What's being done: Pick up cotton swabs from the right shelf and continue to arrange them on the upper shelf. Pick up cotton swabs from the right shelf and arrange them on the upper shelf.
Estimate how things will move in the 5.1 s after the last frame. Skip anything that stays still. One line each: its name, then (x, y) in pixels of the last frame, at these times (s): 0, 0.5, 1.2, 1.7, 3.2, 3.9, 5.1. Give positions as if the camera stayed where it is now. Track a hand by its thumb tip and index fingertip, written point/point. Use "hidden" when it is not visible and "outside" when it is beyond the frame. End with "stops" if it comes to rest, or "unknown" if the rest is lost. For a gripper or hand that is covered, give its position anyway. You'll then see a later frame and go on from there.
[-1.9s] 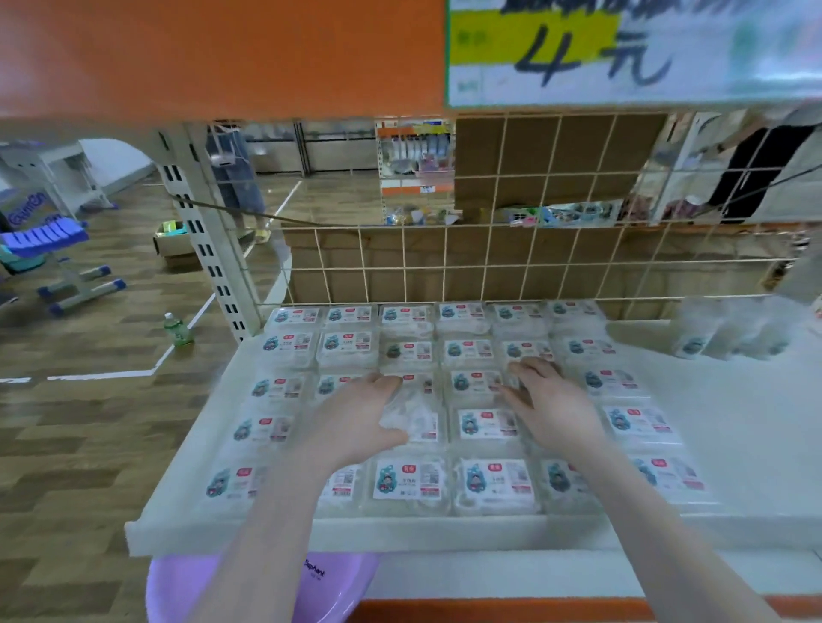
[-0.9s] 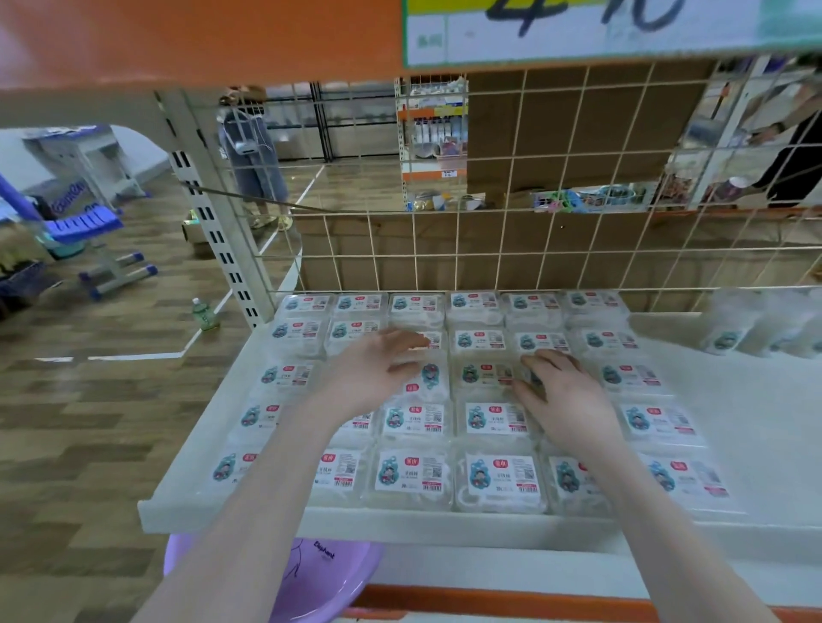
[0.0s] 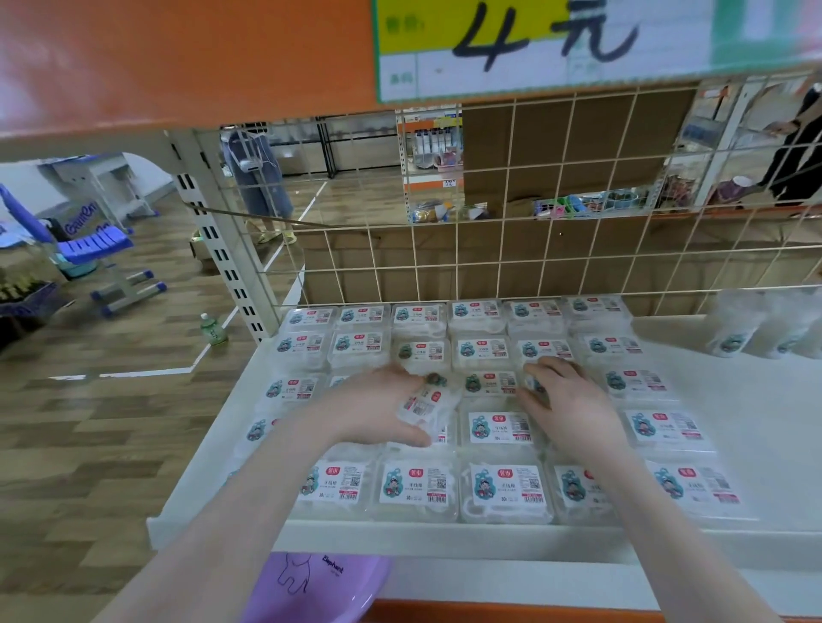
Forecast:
flat clear cotton swab box: (428, 402) (426, 401) (429, 419) (436, 417) (419, 352) (412, 343) (412, 343)
left hand: (431, 432)/(431, 378) (409, 426)/(455, 358) (428, 461)/(435, 376) (413, 420)/(461, 380) (437, 364)/(433, 334) (777, 488)/(772, 419) outside
right hand: (518, 386)/(522, 362) (518, 388)/(523, 364) (519, 384)/(523, 361) (517, 387)/(522, 362) (578, 388)/(594, 371) outside outside

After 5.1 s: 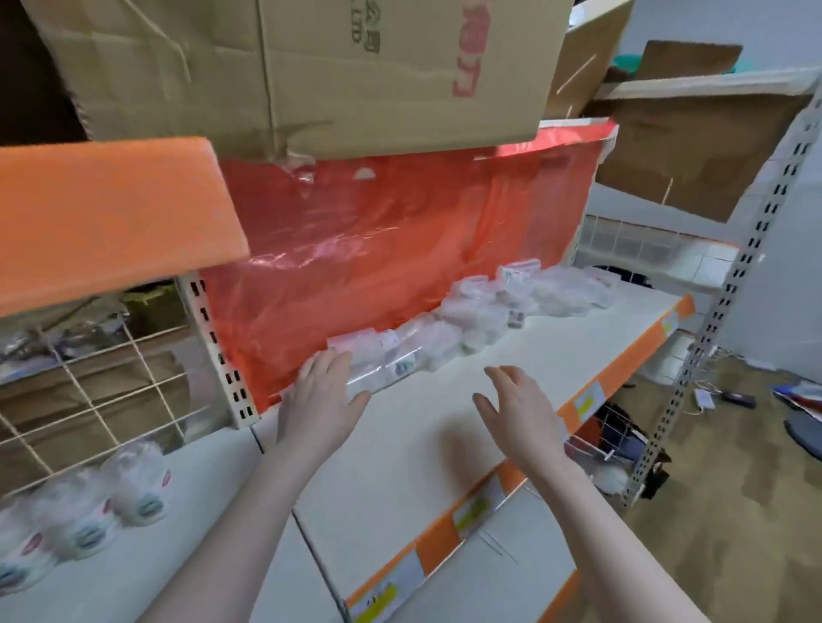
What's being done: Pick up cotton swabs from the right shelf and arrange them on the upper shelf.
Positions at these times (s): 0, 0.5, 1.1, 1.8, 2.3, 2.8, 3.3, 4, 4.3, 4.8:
flat clear cotton swab box: (356, 349) (356, 349) (358, 356) (370, 374) (330, 442) outside hidden hidden hidden hidden
flat clear cotton swab box: (441, 343) (441, 343) (438, 335) (447, 329) (423, 367) outside outside outside outside outside
left hand: (365, 385)/(349, 354) (382, 339)/(357, 308) (379, 354)/(360, 321) (398, 380)/(363, 348) (370, 446)/(329, 406) outside unknown
right hand: (480, 388)/(489, 365) (448, 323)/(439, 300) (439, 345)/(424, 327) (447, 342)/(442, 317) (423, 380)/(409, 346) outside/(218, 591) outside outside outside outside

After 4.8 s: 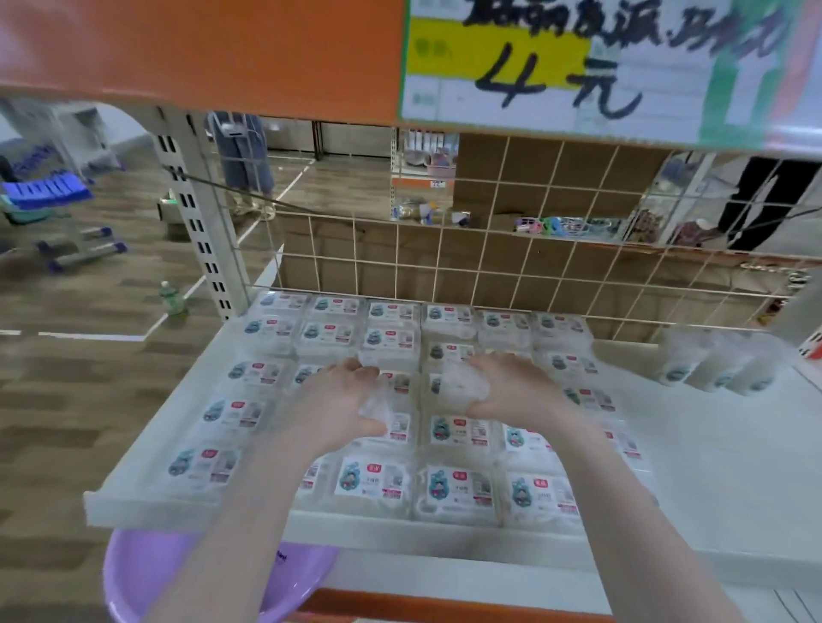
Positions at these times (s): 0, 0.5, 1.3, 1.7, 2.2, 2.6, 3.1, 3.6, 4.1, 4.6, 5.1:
flat clear cotton swab box: (462, 383) (449, 362) (500, 391) (500, 395) (494, 393) (490, 384) (490, 405) (480, 400) (456, 350) (450, 346) (447, 343)
left hand: (389, 419)/(384, 362) (381, 419)/(373, 375) (384, 417)/(375, 359) (384, 415)/(374, 359) (384, 416)/(374, 359) (382, 416)/(371, 358) (384, 416)/(372, 357) (384, 419)/(373, 362) stops
right hand: (459, 406)/(465, 357) (439, 380)/(436, 329) (507, 416)/(514, 356) (502, 430)/(497, 361) (520, 415)/(453, 362) (477, 415)/(482, 362) (477, 432)/(471, 358) (493, 419)/(463, 365) (452, 371)/(466, 337) (446, 362)/(450, 334) (442, 356)/(447, 327)

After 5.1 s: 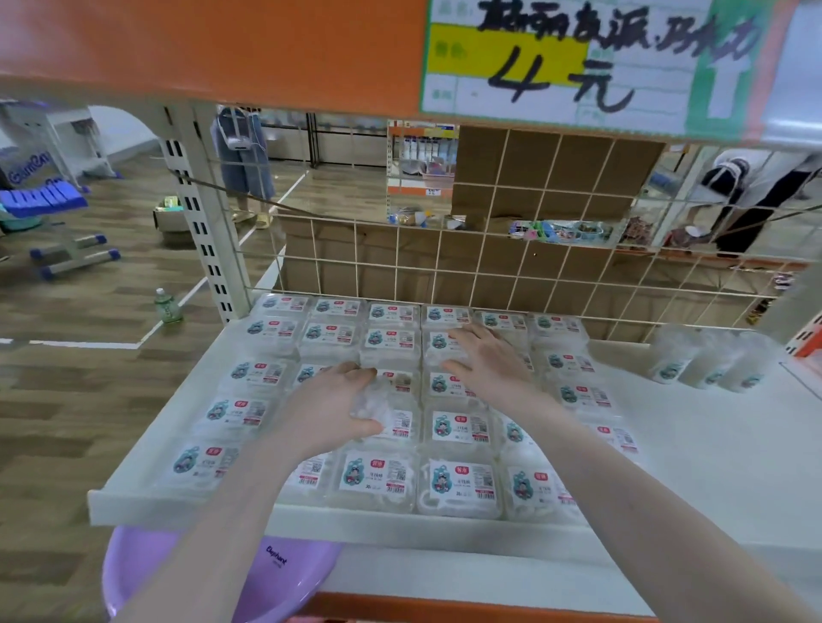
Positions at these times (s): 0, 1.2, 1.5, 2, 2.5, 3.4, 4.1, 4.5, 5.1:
flat clear cotton swab box: (374, 403) (579, 448) (581, 457) (573, 443) (558, 417) (558, 425) (564, 438) (554, 437) (528, 360)
flat clear cotton swab box: (448, 343) (722, 375) stops
left hand: (386, 419)/(379, 364) (583, 471)/(560, 402) (585, 483)/(563, 411) (579, 410)/(567, 405) (557, 426)/(537, 379) (535, 452)/(563, 387) (568, 466)/(542, 390) (540, 455)/(554, 397) (535, 382)/(515, 345)
right hand: (443, 356)/(448, 328) (665, 427)/(655, 409) (644, 428)/(636, 414) stops

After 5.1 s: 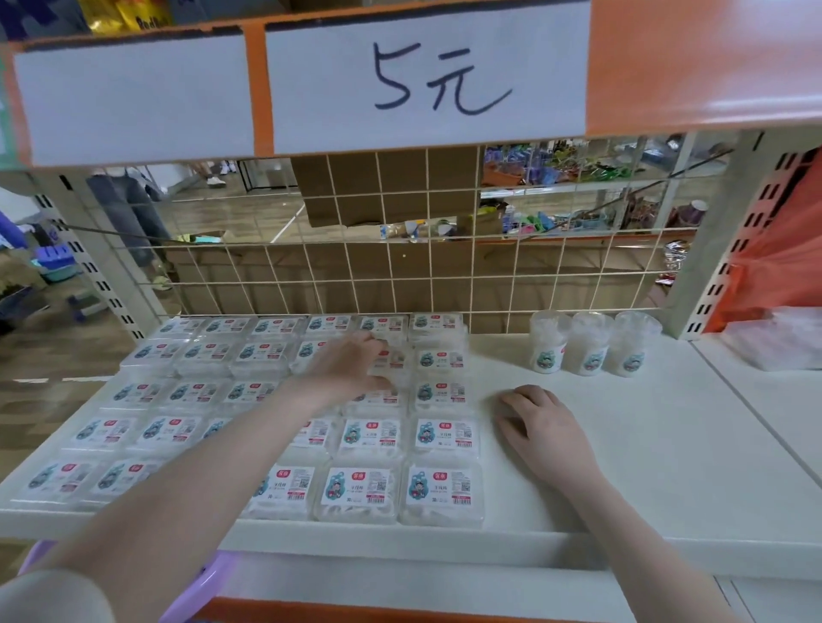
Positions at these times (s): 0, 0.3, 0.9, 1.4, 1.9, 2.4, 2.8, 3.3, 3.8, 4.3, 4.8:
flat clear cotton swab box: (381, 360) (382, 352) (375, 360) (421, 366) hidden hidden hidden hidden hidden hidden hidden
left hand: (394, 381)/(385, 346) (391, 373)/(380, 335) (417, 385)/(398, 344) (572, 460)/(561, 390) outside/(819, 402) outside outside outside/(797, 316) outside outside outside
right hand: (502, 419)/(503, 403) (504, 419)/(504, 404) (568, 427)/(575, 414) (753, 563)/(804, 538) outside outside outside outside outside outside outside

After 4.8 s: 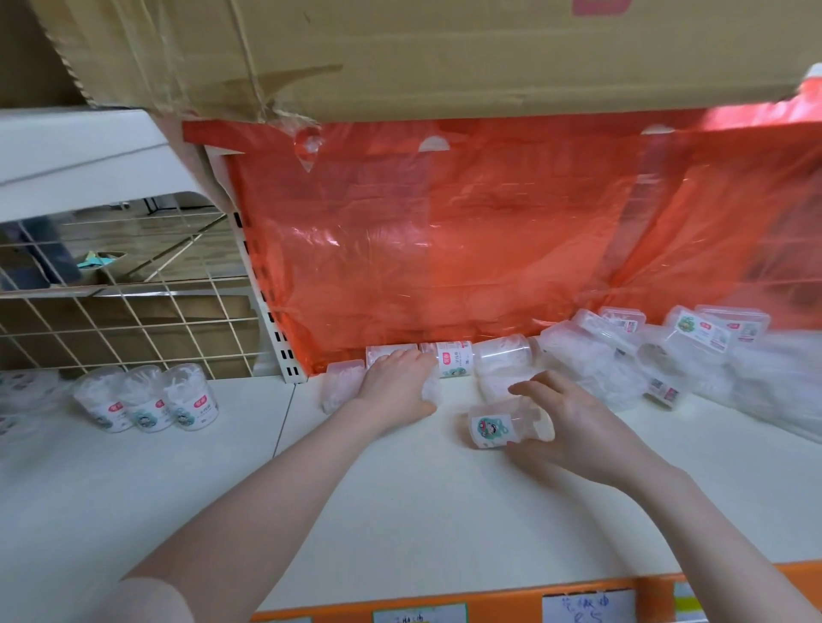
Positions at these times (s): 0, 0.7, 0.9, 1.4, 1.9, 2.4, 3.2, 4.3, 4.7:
round clear cotton swab jar: (506, 425) (475, 414) (474, 416) (461, 406) (339, 426) (187, 472) (169, 475) (171, 459) (152, 450)
round clear cotton swab jar: (421, 387) (386, 404) (386, 404) (361, 410) (204, 481) outside (46, 446) (76, 437) (59, 437)
left hand: (433, 396)/(432, 360) (389, 408)/(385, 361) (407, 393)/(384, 358) (370, 398)/(363, 358) (206, 470)/(201, 417) outside (45, 439)/(43, 413) (73, 417)/(92, 398) (24, 446)/(35, 408)
right hand: (516, 440)/(505, 387) (475, 414)/(446, 369) (456, 409)/(450, 367) (445, 391)/(438, 353) (313, 418)/(310, 375) (133, 465)/(163, 413) (112, 461)/(148, 412) (116, 444)/(149, 397) (97, 438)/(127, 392)

